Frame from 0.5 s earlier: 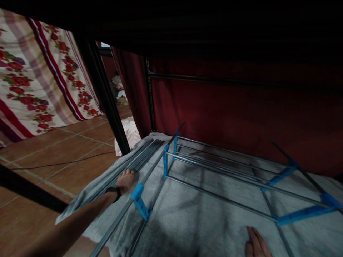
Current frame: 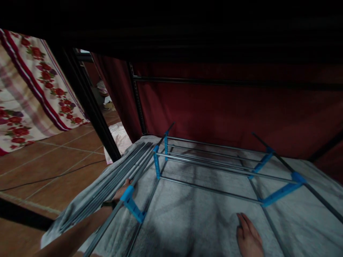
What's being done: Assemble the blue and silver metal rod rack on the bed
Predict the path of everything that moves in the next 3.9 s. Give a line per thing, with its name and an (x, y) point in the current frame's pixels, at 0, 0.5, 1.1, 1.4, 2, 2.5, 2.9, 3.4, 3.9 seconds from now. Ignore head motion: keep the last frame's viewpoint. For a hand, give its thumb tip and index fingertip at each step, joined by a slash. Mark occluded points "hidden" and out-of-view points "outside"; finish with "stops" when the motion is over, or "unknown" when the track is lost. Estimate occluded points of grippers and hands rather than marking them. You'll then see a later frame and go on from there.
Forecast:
silver metal rod: hidden (126, 160) (164, 162) (192, 168) (198, 187) (197, 189) (198, 188) (198, 186) (198, 182)
right hand: (240, 229)/(237, 216) (241, 228)/(236, 215) (242, 227)/(236, 215) (244, 228)/(236, 213) (243, 230)/(235, 214) (258, 221)/(255, 209) (259, 209)/(256, 200) (272, 211)/(273, 205) (272, 203)/(275, 193)

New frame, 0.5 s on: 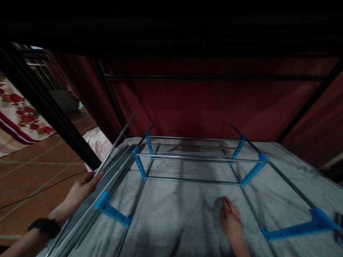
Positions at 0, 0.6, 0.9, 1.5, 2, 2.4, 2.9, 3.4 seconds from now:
silver metal rod: (102, 167) (142, 162) (174, 165) (183, 182) (183, 184) (184, 182) (184, 181) (184, 177)
left hand: (110, 169)/(107, 176) (156, 171)/(157, 165) (183, 169)/(186, 168) (189, 184)/(189, 182) (188, 186)/(188, 183) (189, 184)/(191, 182) (190, 182)/(191, 180) (190, 178)/(194, 176)
right hand: (224, 211)/(221, 201) (225, 210)/(219, 200) (226, 210)/(219, 199) (226, 212)/(219, 200) (238, 202)/(235, 192) (238, 191)/(236, 184) (248, 190)/(249, 185) (248, 184)/(250, 174)

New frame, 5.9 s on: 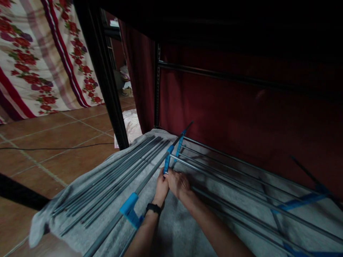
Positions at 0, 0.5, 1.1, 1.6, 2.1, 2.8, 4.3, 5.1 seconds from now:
right hand: (166, 174)/(166, 173) (167, 173)/(167, 174) (167, 172)/(167, 174) (166, 173)/(167, 174) (167, 175)/(167, 176) (166, 176)/(167, 176) (177, 180)/(176, 181) (192, 190)/(189, 180)

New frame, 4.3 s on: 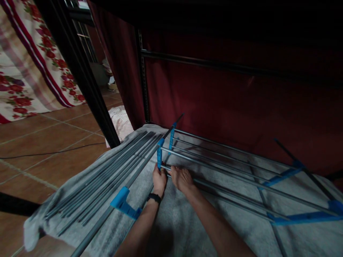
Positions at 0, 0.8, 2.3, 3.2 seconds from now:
left hand: (163, 169)/(164, 164) (164, 168)/(163, 165) (165, 168)/(161, 166) (165, 213)/(170, 205)
right hand: (171, 172)/(171, 173) (185, 179)/(182, 170) (230, 203)/(225, 190) (257, 246)/(256, 233)

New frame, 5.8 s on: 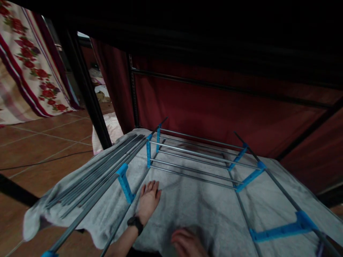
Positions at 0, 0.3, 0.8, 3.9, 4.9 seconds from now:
left hand: (159, 190)/(159, 182) (151, 165)/(146, 162) (154, 154)/(152, 154) (150, 166)/(151, 165) (153, 165)/(151, 163)

